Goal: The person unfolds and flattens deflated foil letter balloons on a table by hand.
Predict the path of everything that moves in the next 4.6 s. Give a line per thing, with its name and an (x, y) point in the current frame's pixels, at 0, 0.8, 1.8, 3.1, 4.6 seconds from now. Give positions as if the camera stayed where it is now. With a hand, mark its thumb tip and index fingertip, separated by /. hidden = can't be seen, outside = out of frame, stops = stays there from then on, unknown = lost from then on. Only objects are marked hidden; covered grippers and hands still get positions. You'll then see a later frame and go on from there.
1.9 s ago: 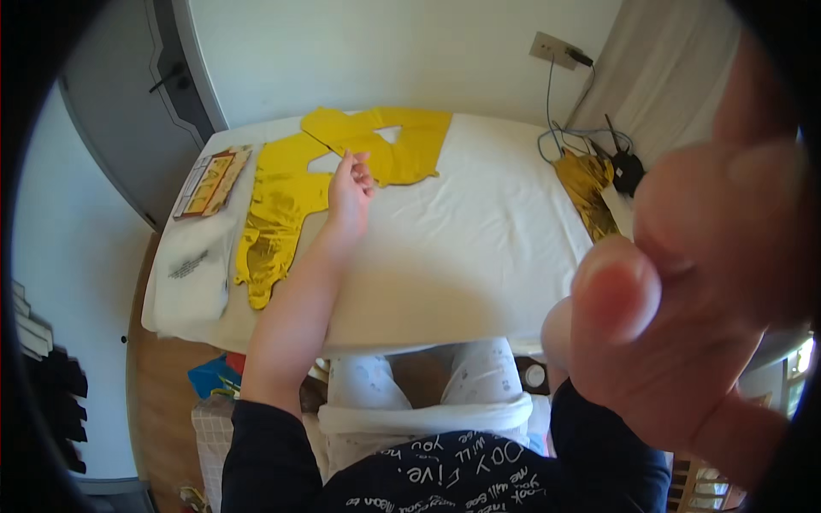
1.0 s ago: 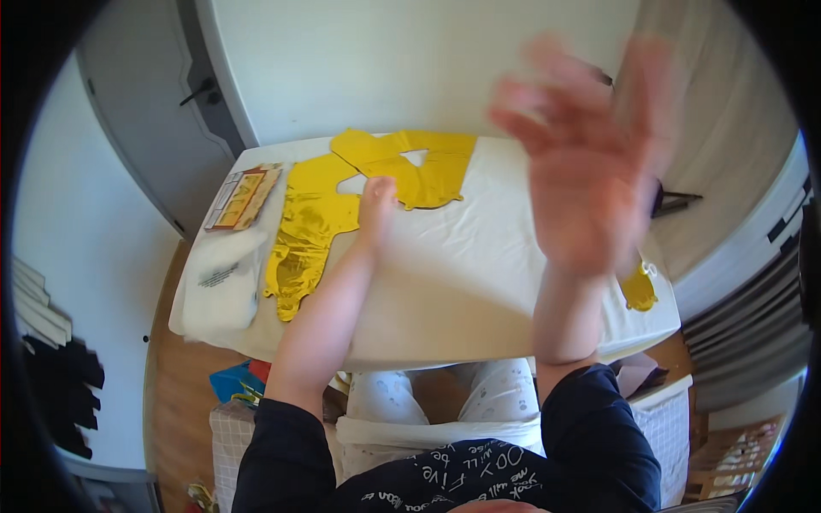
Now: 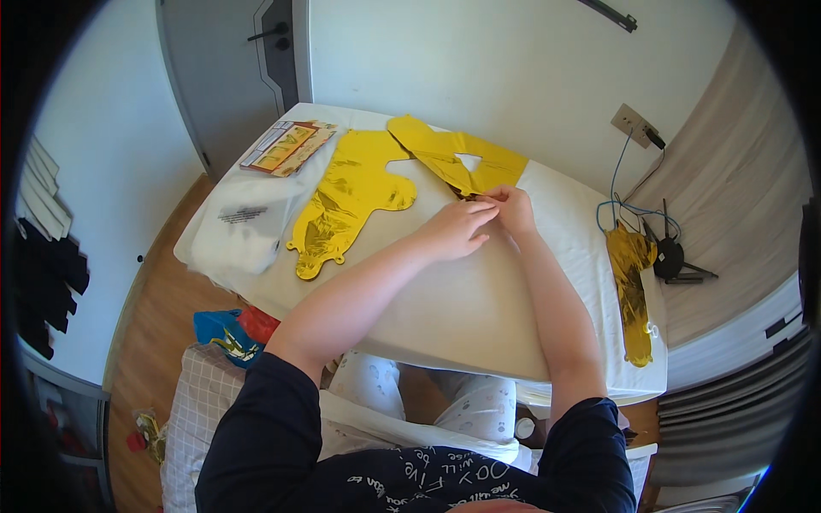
gold foil letter A balloon: (462, 169) (484, 154) (531, 182) (687, 336) (644, 422)
gold foil letter A balloon: hidden (471, 182) (487, 237) (501, 216) (486, 174)
left hand: (485, 239)/(494, 208) (482, 236)/(476, 207) (490, 223)/(486, 185) (537, 283)/(544, 244) (522, 257)/(515, 218)
right hand: (484, 198)/(484, 197) (526, 173)/(520, 177) (561, 152)/(562, 149) (763, 294)/(760, 282) (665, 380)/(676, 369)

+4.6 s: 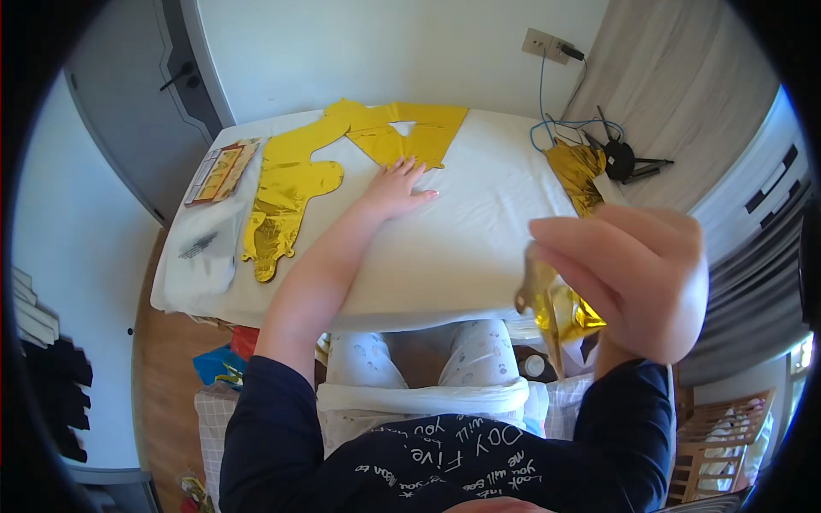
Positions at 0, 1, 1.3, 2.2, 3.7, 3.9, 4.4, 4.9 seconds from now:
gold foil letter A balloon: (561, 305) (511, 206) (505, 206) (481, 198) (479, 205) (486, 213) (492, 211) (454, 226)
left hand: (432, 196)/(418, 164) (470, 231)/(475, 181) (479, 225)/(471, 172) (445, 176)/(447, 174) (477, 230)/(479, 193) unknown
right hand: (547, 242)/(558, 225) (464, 179)/(468, 170) (473, 184)/(464, 179) (446, 179)/(467, 154) (496, 192)/(496, 168) (505, 196)/(502, 172) (511, 193)/(509, 164) (412, 154)/(411, 137)

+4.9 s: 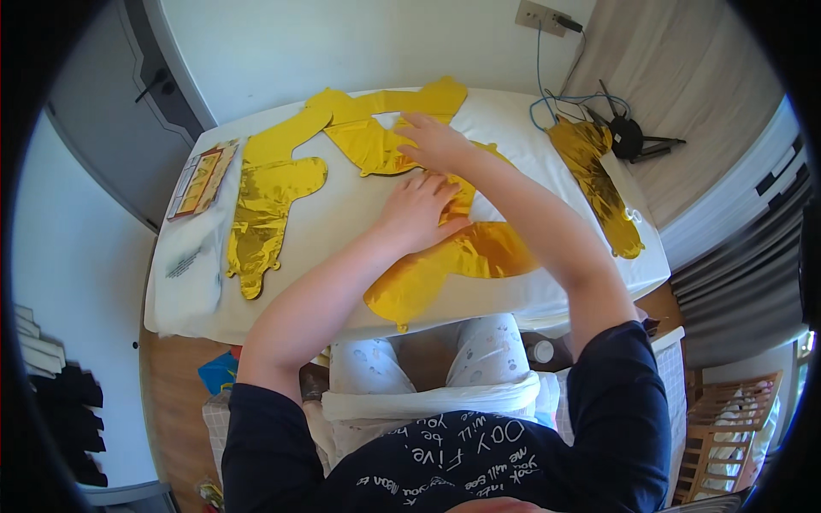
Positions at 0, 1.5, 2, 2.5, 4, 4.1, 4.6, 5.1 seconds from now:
gold foil letter A balloon: (455, 240) (427, 225) (428, 230) (442, 242) (410, 228) (408, 231) (367, 268) (367, 268)
gold foil letter A balloon: (382, 131) (492, 127) (485, 126) (490, 129) stops
gold foil letter F balloon: (269, 190) (269, 190) (269, 190) (269, 190) (275, 190) (274, 195) (265, 210) (256, 213)
left hand: (463, 224)/(453, 183) (413, 220)/(394, 166) (410, 220)/(408, 166) (427, 213)/(423, 176) (278, 230)/(273, 209) (265, 263)/(255, 240) (246, 351)/(216, 322) (213, 362)/(197, 343)
right hand: (401, 152)/(399, 130) (487, 142)/(492, 122) (490, 140)/(489, 123) (496, 142)/(496, 128) (436, 213)/(424, 177) (436, 215)/(425, 178) (297, 324)/(280, 303) (218, 353)/(221, 346)

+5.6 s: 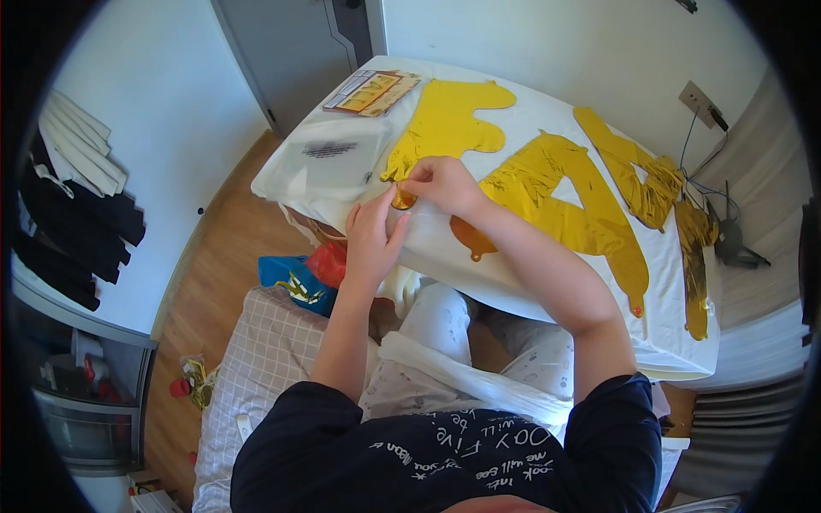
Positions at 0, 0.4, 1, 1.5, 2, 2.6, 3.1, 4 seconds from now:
gold foil letter A balloon: (558, 208) (558, 208) (558, 208) (558, 208) (566, 192) (544, 175) stops
gold foil letter F balloon: (443, 131) (458, 128) (608, 104) (651, 202) (632, 230) (589, 195) (577, 201) (576, 193)
left hand: (405, 217)/(394, 190) (430, 222)/(419, 196) (430, 231)/(418, 200) (506, 247)/(501, 191) (571, 183)/(563, 150) (561, 159)/(549, 122) (551, 160)/(548, 132) (553, 156)/(547, 134)
right hand: (404, 187)/(411, 185) (441, 144)/(439, 156) (684, 137)/(676, 126) (638, 247)/(635, 249) (632, 249)/(622, 247) (577, 179)/(579, 157) (589, 165)/(585, 146) (573, 149)/(580, 134)

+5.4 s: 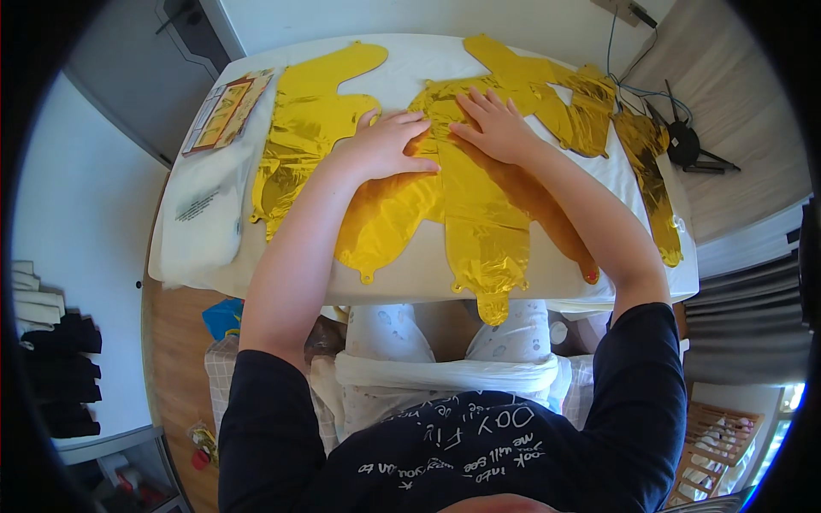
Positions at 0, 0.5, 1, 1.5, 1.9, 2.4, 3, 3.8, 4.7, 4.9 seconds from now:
gold foil letter A balloon: (410, 195) (413, 194) (415, 193) (416, 198) (417, 196) (415, 190) (426, 185) (405, 168) stops
gold foil letter F balloon: (477, 182) (477, 182) (476, 181) (479, 178) (489, 164) stops
small white ribbon roll: (679, 224) (679, 224) (679, 224) (679, 224) (679, 224) (679, 224) (679, 224) (686, 219) (696, 215) (702, 230)

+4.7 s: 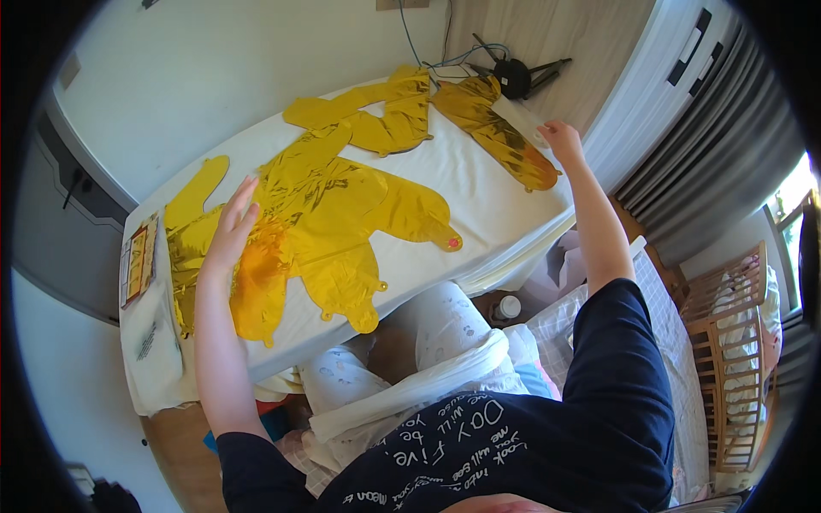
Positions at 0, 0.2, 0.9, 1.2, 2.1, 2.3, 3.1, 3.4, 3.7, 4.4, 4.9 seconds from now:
gold foil letter L balloon: (494, 132) (494, 132) (503, 133) (499, 130) (497, 128) (497, 129) (502, 125) (501, 117) (507, 97) (517, 82) (540, 131)
small white ribbon roll: (543, 136) (551, 144) (565, 163) stops
right hand: (542, 130)/(545, 126) (560, 148)/(557, 138) (569, 205)/(565, 194) (570, 198)/(565, 191) (571, 180)/(566, 178) (567, 187)/(565, 184) (585, 154)/(585, 151) (597, 130)/(596, 128) (617, 101)/(616, 100) (633, 90)/(632, 87) (646, 152)/(646, 146)

